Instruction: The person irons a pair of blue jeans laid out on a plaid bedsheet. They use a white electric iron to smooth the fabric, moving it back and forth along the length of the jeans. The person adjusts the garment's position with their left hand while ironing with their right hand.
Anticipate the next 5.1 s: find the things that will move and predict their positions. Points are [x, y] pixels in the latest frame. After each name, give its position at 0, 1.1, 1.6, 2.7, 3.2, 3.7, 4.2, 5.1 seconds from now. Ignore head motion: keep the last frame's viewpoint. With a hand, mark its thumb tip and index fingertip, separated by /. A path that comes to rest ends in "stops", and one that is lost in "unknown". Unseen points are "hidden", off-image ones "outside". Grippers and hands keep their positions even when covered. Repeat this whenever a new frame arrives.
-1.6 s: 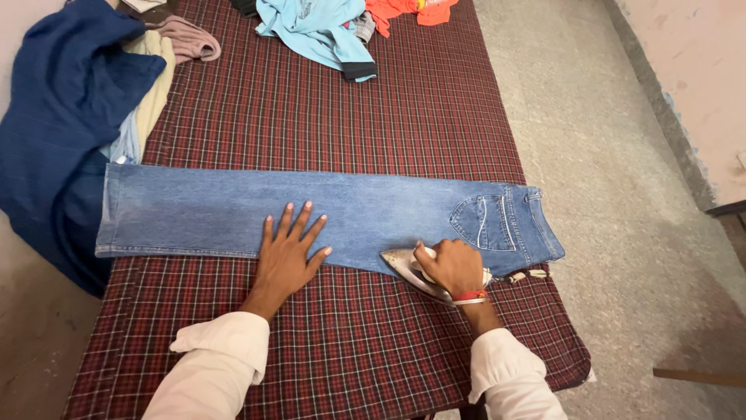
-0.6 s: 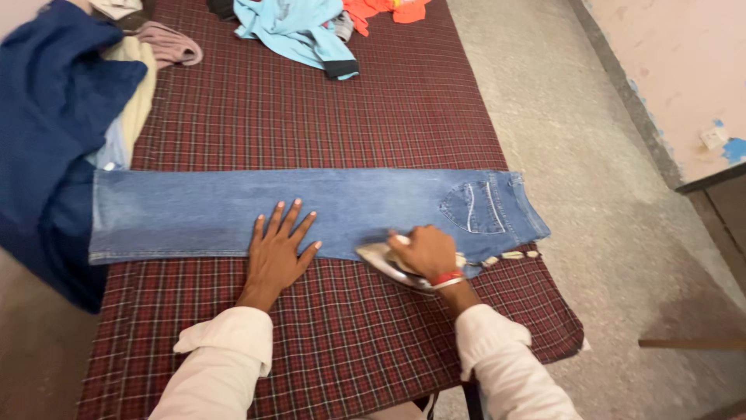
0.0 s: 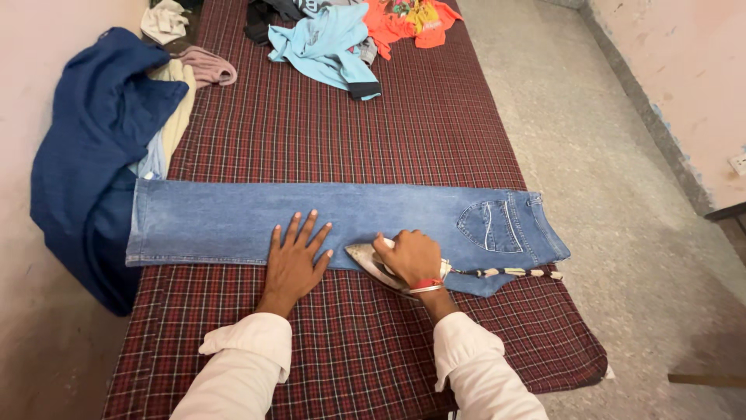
white electric iron: [389, 265] [412, 258] [407, 239] [398, 228] [435, 235] [408, 214] [435, 226] [429, 231]
right hand: [379, 249]/[384, 241] [404, 235]/[422, 243] [398, 212]/[418, 225] [393, 198]/[409, 217] [434, 207]/[446, 219] [405, 182]/[423, 203] [437, 190]/[454, 214] [428, 189]/[444, 214]

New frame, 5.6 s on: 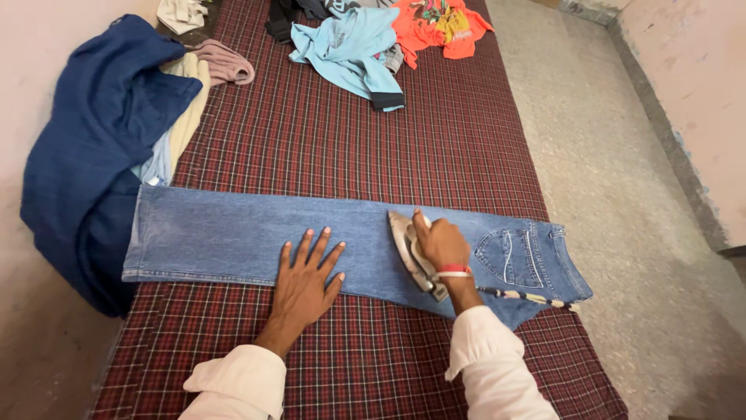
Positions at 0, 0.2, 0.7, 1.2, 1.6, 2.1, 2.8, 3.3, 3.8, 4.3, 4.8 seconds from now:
white electric iron: [418, 253] [414, 259] [414, 249] [399, 281] [391, 242] [385, 279] [376, 255] [364, 281] [354, 244] [342, 285] [341, 283]
left hand: [342, 275]/[340, 243] [341, 275]/[340, 244] [340, 272]/[339, 241] [338, 274]/[334, 242] [339, 271]/[336, 239] [340, 273]/[337, 239] [339, 272]/[336, 241] [333, 268]/[332, 233] [325, 257]/[324, 232] [344, 258]/[340, 252] [364, 272]/[338, 242]
right hand: [416, 219]/[429, 228] [404, 225]/[417, 254] [406, 205]/[415, 233] [396, 240]/[390, 259] [392, 198]/[394, 221] [384, 238]/[383, 255] [373, 212]/[370, 233] [362, 237]/[360, 257] [355, 196]/[353, 219] [350, 241]/[335, 251] [412, 228]/[428, 208]

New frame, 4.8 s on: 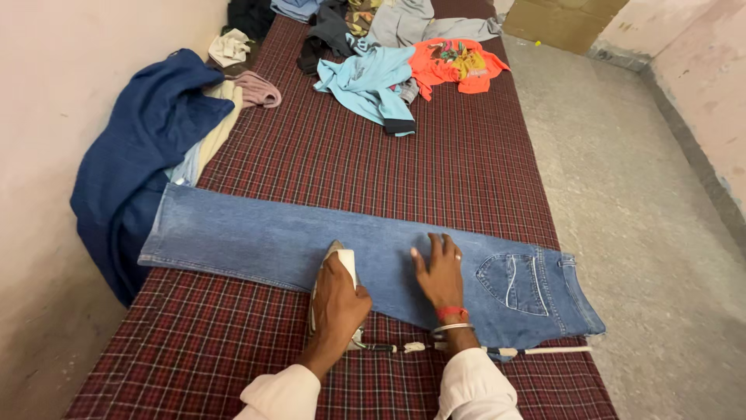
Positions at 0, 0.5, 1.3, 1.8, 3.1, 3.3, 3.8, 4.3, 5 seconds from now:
white electric iron: [336, 296] [331, 260] [316, 261] [316, 271] [303, 268] [307, 254] [306, 254] [318, 269] [310, 244]
left hand: [360, 288]/[337, 256] [351, 254]/[329, 223] [311, 253]/[294, 229] [323, 259]/[314, 229] [308, 270]/[296, 237] [310, 254]/[297, 226] [305, 250]/[295, 226] [343, 252]/[315, 229] [325, 216]/[303, 216]
right hand: [412, 250]/[431, 232] [408, 262]/[430, 237] [469, 378]/[472, 378] [437, 377]/[435, 358] [389, 266]/[403, 240] stops

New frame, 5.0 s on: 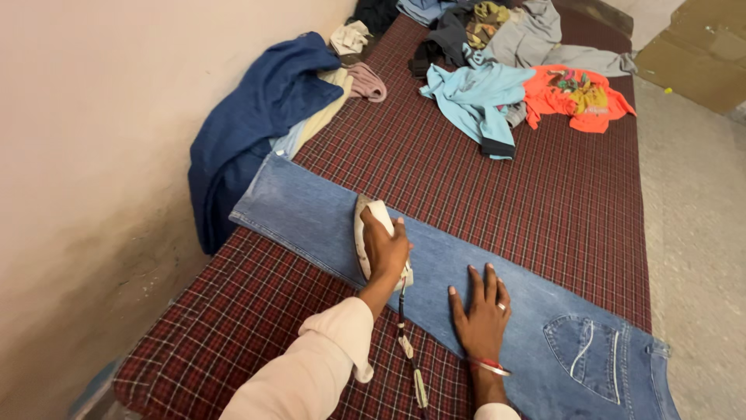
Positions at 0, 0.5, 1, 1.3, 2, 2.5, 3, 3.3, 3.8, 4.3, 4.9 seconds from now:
white electric iron: [380, 243] [374, 236] [366, 237] [366, 241] [356, 238] [344, 217] [337, 228] [337, 224] [321, 201] [314, 209] [288, 234]
left hand: [403, 219]/[381, 213] [398, 213]/[374, 206] [386, 214]/[354, 207] [388, 216]/[360, 212] [376, 216]/[342, 205] [360, 187]/[330, 183] [344, 200]/[313, 193] [351, 205]/[327, 197] [331, 173]/[305, 171] [327, 181]/[291, 169] [315, 211]/[304, 195]

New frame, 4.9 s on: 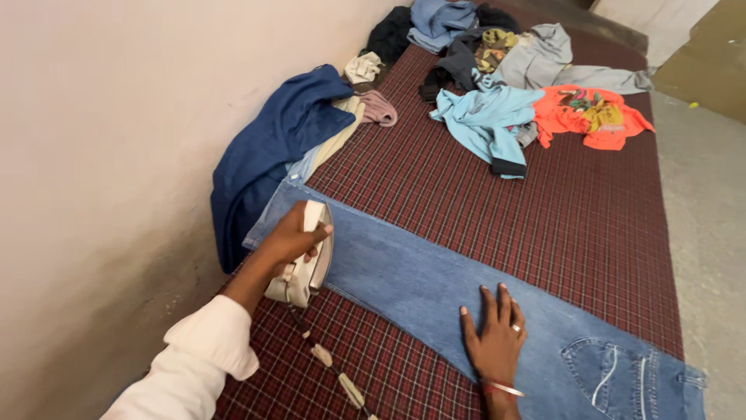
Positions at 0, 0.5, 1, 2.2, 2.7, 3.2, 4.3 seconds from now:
white electric iron: [304, 252] [295, 238] [292, 243] [308, 249] [319, 242] [322, 261] [335, 258]
left hand: [329, 230]/[319, 214] [311, 215]/[301, 197] [307, 228]/[300, 211] [326, 235]/[323, 212] [338, 227]/[336, 208] [342, 249]/[341, 228] [352, 243]/[348, 224]
right hand: [464, 312]/[485, 289] [466, 312]/[488, 290] [466, 313]/[488, 290] [421, 302]/[434, 276] stops

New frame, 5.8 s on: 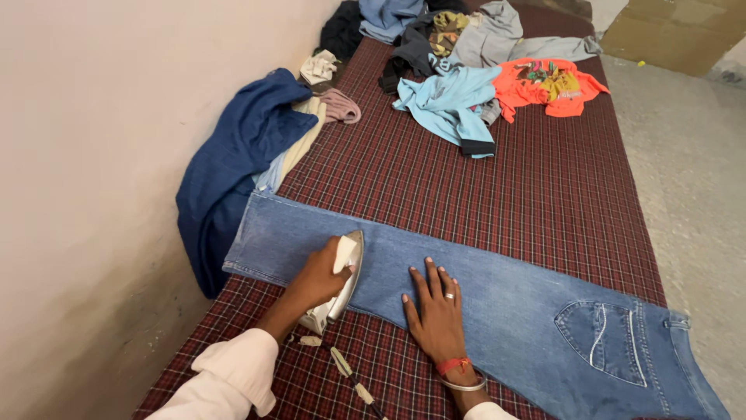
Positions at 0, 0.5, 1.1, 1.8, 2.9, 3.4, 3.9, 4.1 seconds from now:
white electric iron: [336, 279] [341, 266] [340, 278] [345, 281] [357, 272] [362, 270] [361, 268] [364, 273]
left hand: [351, 268]/[344, 248] [356, 252]/[349, 233] [358, 263]/[352, 238] [363, 279]/[354, 241] [367, 255]/[358, 234] [373, 257]/[365, 231] [374, 250]/[373, 229] [382, 258]/[377, 237]

